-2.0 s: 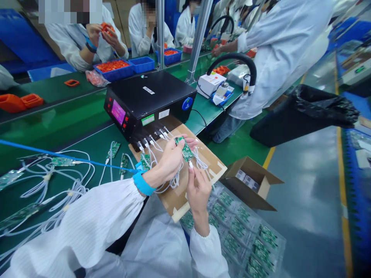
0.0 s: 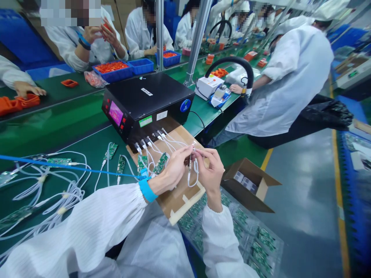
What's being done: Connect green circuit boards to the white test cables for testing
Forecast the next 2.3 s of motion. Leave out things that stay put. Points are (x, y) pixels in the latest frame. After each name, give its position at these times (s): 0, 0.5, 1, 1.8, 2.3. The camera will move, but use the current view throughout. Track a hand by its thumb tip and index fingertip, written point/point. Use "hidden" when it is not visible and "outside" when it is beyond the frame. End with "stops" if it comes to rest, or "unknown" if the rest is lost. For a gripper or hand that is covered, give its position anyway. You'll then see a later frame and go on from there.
green circuit board: (192, 158) (192, 161) (192, 164) (195, 166) (196, 167)
looped white test cable: (193, 174) (193, 175) (192, 177) (193, 183) (194, 185)
left hand: (194, 146)/(197, 150) (197, 148)/(198, 154) (200, 149)/(203, 154) (202, 153)/(202, 153) (203, 153)/(202, 155)
right hand: (197, 154)/(195, 151) (198, 153)/(196, 152) (199, 154)/(197, 153) (202, 154)/(200, 154) (202, 155)/(201, 155)

